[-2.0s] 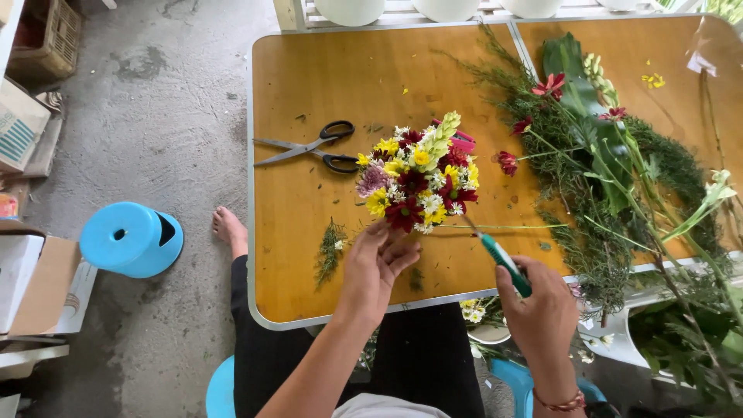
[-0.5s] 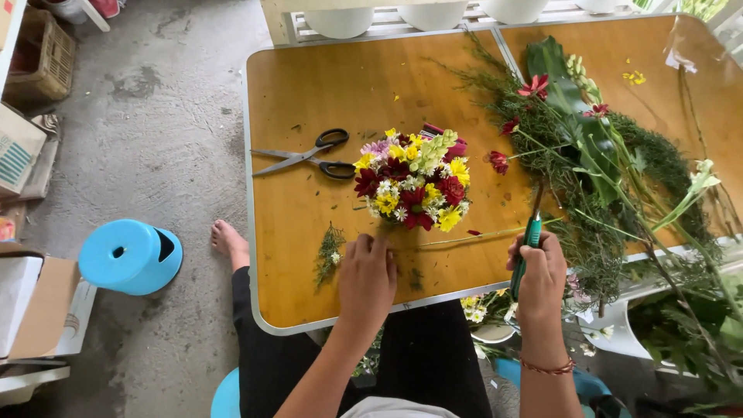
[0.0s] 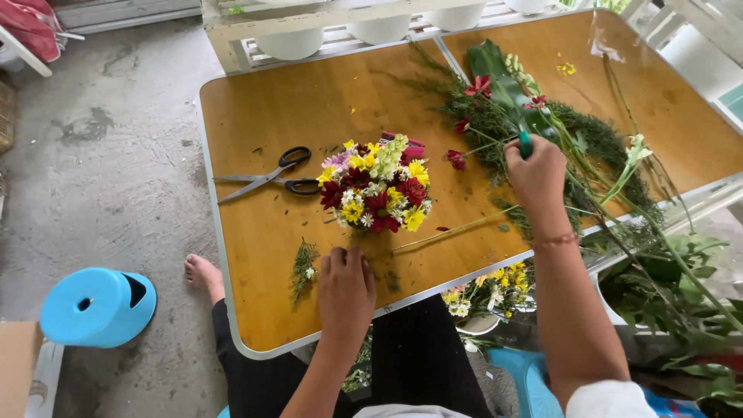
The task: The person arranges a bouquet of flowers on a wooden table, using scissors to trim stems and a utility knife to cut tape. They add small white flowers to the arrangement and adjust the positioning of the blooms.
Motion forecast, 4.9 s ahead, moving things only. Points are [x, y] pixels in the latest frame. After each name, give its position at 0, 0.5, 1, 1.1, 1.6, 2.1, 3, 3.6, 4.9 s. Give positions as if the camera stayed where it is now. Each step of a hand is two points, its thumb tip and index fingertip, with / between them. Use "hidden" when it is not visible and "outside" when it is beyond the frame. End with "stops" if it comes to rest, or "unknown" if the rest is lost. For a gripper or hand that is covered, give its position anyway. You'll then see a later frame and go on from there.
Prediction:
teal utility knife: [525, 142] [512, 220] [432, 278] [434, 284] [425, 293] [393, 313] [370, 315] [374, 279] [368, 264]
small white flower sprig: [310, 273] [310, 273] [287, 296] [290, 318] [288, 323] [286, 345] [290, 356] [321, 304] [403, 278]
long thin green stem: [455, 230] [462, 222] [416, 270] [414, 271] [405, 275] [401, 273] [430, 274] [459, 227] [459, 227]
left hand: [363, 263]/[361, 261] [363, 263]/[363, 255] [353, 320]/[347, 317] [348, 328]/[347, 331] [343, 303]/[344, 296] [336, 311]/[335, 304] [337, 319]/[338, 315] [344, 313]/[349, 300] [382, 290]/[380, 276]
right hand: [509, 152]/[505, 153] [485, 215]/[486, 215] [406, 273]/[406, 264] [404, 277]/[404, 271] [396, 279]/[395, 272] [393, 322]/[381, 291] [371, 325]/[359, 304] [375, 290]/[373, 264] [397, 287]/[400, 284]

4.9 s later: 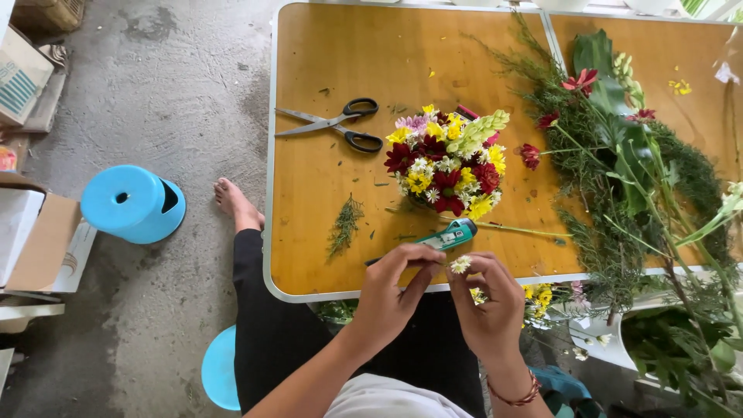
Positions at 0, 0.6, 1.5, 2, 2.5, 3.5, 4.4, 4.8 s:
small white flower sprig: [461, 265] [425, 241] [460, 214] stops
left hand: [436, 270]/[439, 257] [396, 181]/[399, 157] [407, 191]/[404, 176] [409, 189]/[408, 177] [415, 185]/[410, 178] [419, 191]/[412, 175] stops
right hand: [449, 271]/[454, 270] [455, 219]/[446, 218] [467, 223]/[461, 227] [472, 227]/[467, 217] [465, 225]/[462, 219] [460, 226]/[461, 220] [458, 227]/[455, 242] [457, 226]/[457, 238]

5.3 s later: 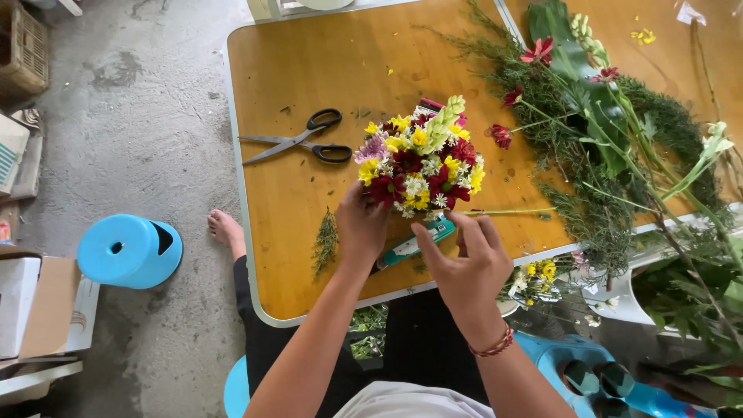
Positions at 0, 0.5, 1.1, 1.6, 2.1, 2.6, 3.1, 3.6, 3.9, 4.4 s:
left hand: [391, 193]/[381, 182] [388, 192]/[379, 183] [386, 194]/[378, 183] [387, 194]/[380, 181] [387, 195]/[380, 184] [387, 194]/[380, 184] [385, 194]/[378, 184] [372, 189]/[370, 179] [372, 210]/[372, 203] [454, 235]/[444, 230]
right hand: [418, 226]/[448, 215] [443, 223]/[444, 221] [437, 230]/[447, 217] [430, 213]/[435, 208] [435, 212]/[430, 215] [453, 216]/[446, 217] [444, 223]/[441, 216] [431, 252]/[408, 234] [433, 248]/[420, 230] [427, 252]/[425, 248]

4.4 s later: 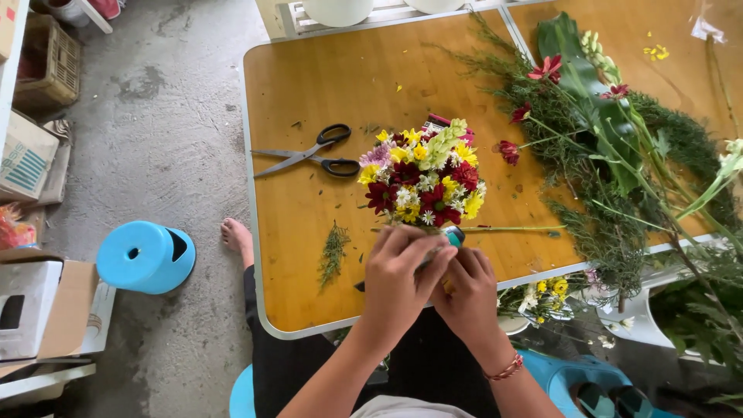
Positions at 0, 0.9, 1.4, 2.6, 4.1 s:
teal utility knife: [447, 238] [409, 290] [543, 258] [676, 323] [659, 322]
long thin green stem: [503, 229] [503, 229] [479, 242] [665, 236] [654, 226]
left hand: [456, 250]/[447, 244] [327, 254]/[322, 231] [411, 275]/[399, 243] [516, 263]/[481, 221] [444, 341]/[450, 307]
right hand: [431, 266]/[429, 261] [425, 277]/[414, 262] [511, 262]/[525, 271] [637, 290]/[653, 309] [621, 291]/[639, 309]

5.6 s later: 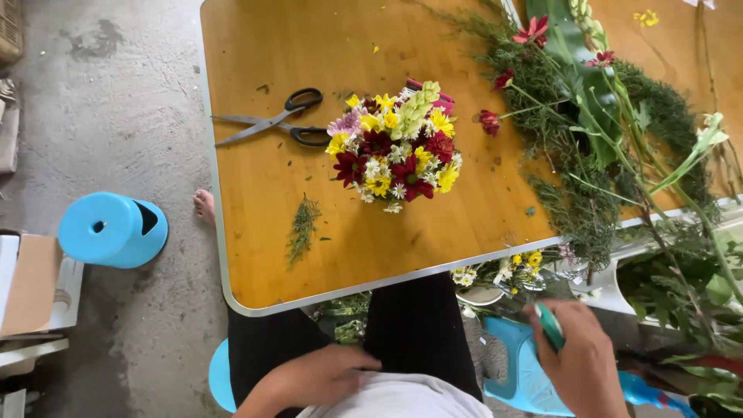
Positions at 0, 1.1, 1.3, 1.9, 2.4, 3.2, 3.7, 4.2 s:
teal utility knife: [549, 326] [590, 322] [606, 278] [519, 250] [518, 256] [525, 286] [539, 294] [500, 290]
long thin green stem: hidden [482, 276] [532, 233] [499, 174] stops
small green fern sprig: [302, 228] [279, 236] [308, 240] [470, 199] stops
left hand: [359, 380]/[381, 368] [274, 244]/[283, 223] [299, 248]/[307, 231] [430, 306]/[421, 245] [336, 208]/[315, 158] [370, 240]/[352, 187] [343, 316]/[337, 274] [393, 384]/[409, 344]
right hand: [534, 322]/[531, 309] [558, 318]/[566, 333] [581, 282]/[583, 294] [489, 247]/[497, 261] [484, 247]/[492, 261] [489, 277]/[500, 284] [507, 285]/[516, 293] [470, 285]/[478, 286]

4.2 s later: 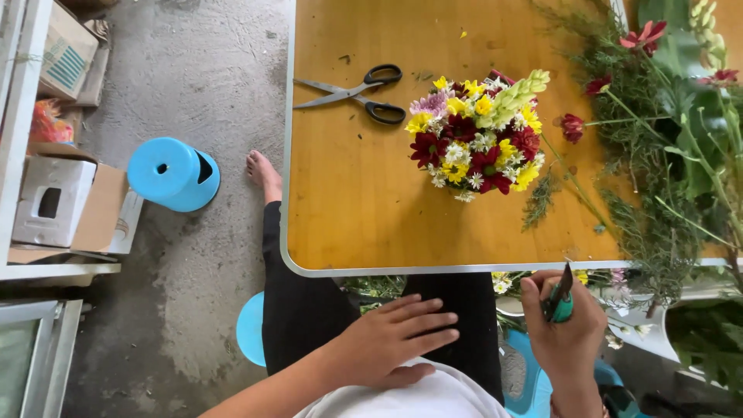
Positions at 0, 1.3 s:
teal utility knife: [561, 301] [567, 200]
left hand: [435, 369]/[456, 334] [397, 317]/[395, 294]
right hand: [529, 290]/[536, 293] [561, 222]/[568, 219]

